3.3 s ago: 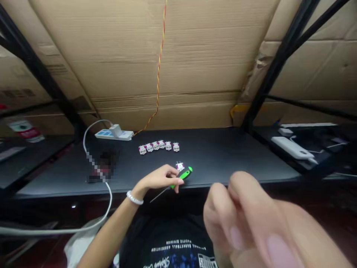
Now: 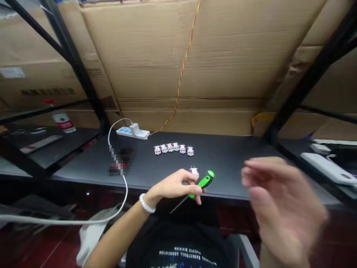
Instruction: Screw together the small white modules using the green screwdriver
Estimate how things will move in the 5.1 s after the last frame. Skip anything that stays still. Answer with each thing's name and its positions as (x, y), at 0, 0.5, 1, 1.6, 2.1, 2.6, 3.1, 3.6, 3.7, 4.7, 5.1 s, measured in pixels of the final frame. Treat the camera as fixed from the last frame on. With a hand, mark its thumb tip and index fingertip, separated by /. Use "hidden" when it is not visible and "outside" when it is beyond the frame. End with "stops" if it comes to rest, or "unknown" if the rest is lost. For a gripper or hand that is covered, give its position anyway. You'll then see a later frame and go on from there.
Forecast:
green and black screwdriver: (197, 188) (213, 165) (214, 157) (211, 158) (205, 158) stops
left hand: (206, 193)/(203, 197) (196, 170)/(199, 167) (196, 184)/(201, 174) stops

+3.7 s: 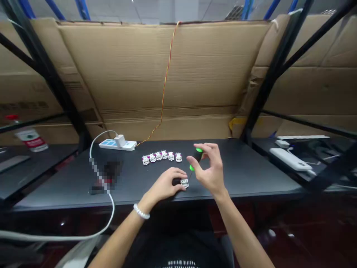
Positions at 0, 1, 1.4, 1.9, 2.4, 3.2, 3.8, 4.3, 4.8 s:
right hand: (194, 155)/(193, 144) (194, 156)/(194, 140) (193, 155)/(193, 141) (194, 154)/(193, 139) (197, 154)/(194, 138) (195, 154)/(194, 138) (196, 154)/(196, 135) (193, 157)/(192, 139) (195, 156)/(194, 140)

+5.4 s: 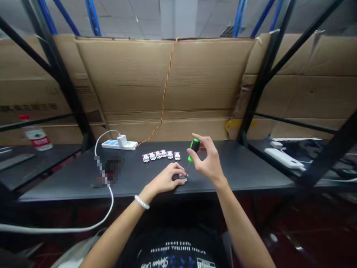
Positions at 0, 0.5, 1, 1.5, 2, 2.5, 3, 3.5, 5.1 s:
green and black screwdriver: (191, 156) (195, 154) (200, 152) (200, 153) (201, 153) (200, 152) (200, 150) (179, 140) (178, 147)
small white module: (182, 178) (181, 176) (176, 174) (176, 174) (175, 174) (178, 168) (178, 168) (175, 170) (173, 171)
left hand: (185, 182)/(188, 178) (184, 179)/(184, 182) (183, 177)/(180, 179) (180, 177)/(176, 178) (179, 171)/(176, 173) (185, 161)/(180, 164) (181, 160)/(183, 163) (172, 173)/(178, 168) (169, 170)/(177, 167)
right hand: (191, 149)/(191, 134) (198, 146)/(197, 131) (202, 144)/(203, 129) (202, 145)/(202, 130) (202, 145)/(202, 130) (202, 145)/(201, 131) (201, 144)/(202, 130) (179, 131)/(181, 126) (178, 139)/(180, 133)

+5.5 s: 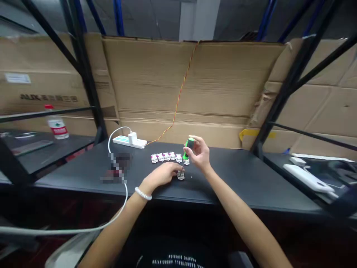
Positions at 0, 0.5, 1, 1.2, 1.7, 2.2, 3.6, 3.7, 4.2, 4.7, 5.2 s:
right hand: (184, 148)/(188, 138) (187, 149)/(186, 139) (187, 146)/(188, 139) (189, 144)/(185, 137) (185, 146)/(186, 136) (187, 144)/(186, 136) (185, 145)/(185, 134) (190, 143)/(186, 132) (194, 142)/(187, 131) (187, 145)/(185, 133) (187, 146)/(185, 133)

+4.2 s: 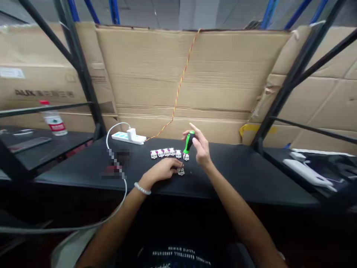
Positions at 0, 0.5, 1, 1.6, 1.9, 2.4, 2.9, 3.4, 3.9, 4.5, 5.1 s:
green and black screwdriver: (186, 148) (185, 149) (185, 148) (186, 149) (186, 148) (193, 145) (193, 145) (198, 142) (203, 140) (212, 137) (223, 135)
small white module: (181, 171) (181, 171) (181, 171) (181, 171) (181, 171) (181, 171) (180, 170) (180, 170) (186, 175) (195, 168) (197, 159)
left hand: (177, 172)/(185, 171) (177, 171)/(185, 170) (176, 171)/(184, 170) (175, 171)/(184, 170) (176, 171)/(185, 170) (177, 171)/(185, 168) (176, 171)/(188, 170) (177, 171)/(188, 169) (187, 175)/(193, 175) (192, 170)/(198, 173) (192, 162)/(202, 162)
right hand: (193, 138)/(186, 126) (186, 140)/(184, 128) (186, 141)/(184, 128) (187, 141)/(185, 129) (189, 138)/(186, 124) (196, 134)/(195, 122) (194, 133)/(194, 126) (201, 130)/(203, 124) (206, 128)/(207, 122) (220, 124)/(221, 119) (233, 124)/(235, 119)

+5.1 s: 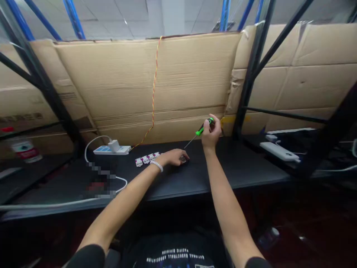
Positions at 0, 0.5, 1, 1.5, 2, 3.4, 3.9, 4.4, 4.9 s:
green and black screwdriver: (200, 132) (200, 132) (201, 131) (179, 144) (173, 150) stops
small white module: hidden hidden (171, 158) (166, 174) stops
left hand: (179, 163)/(189, 161) (180, 163)/(189, 162) (169, 161)/(175, 157) (164, 178)/(170, 172) stops
right hand: (206, 120)/(208, 116) (207, 120)/(209, 116) (210, 119)/(212, 115) (179, 133)/(182, 123) (171, 141)/(174, 131) (169, 144)/(172, 134) stops

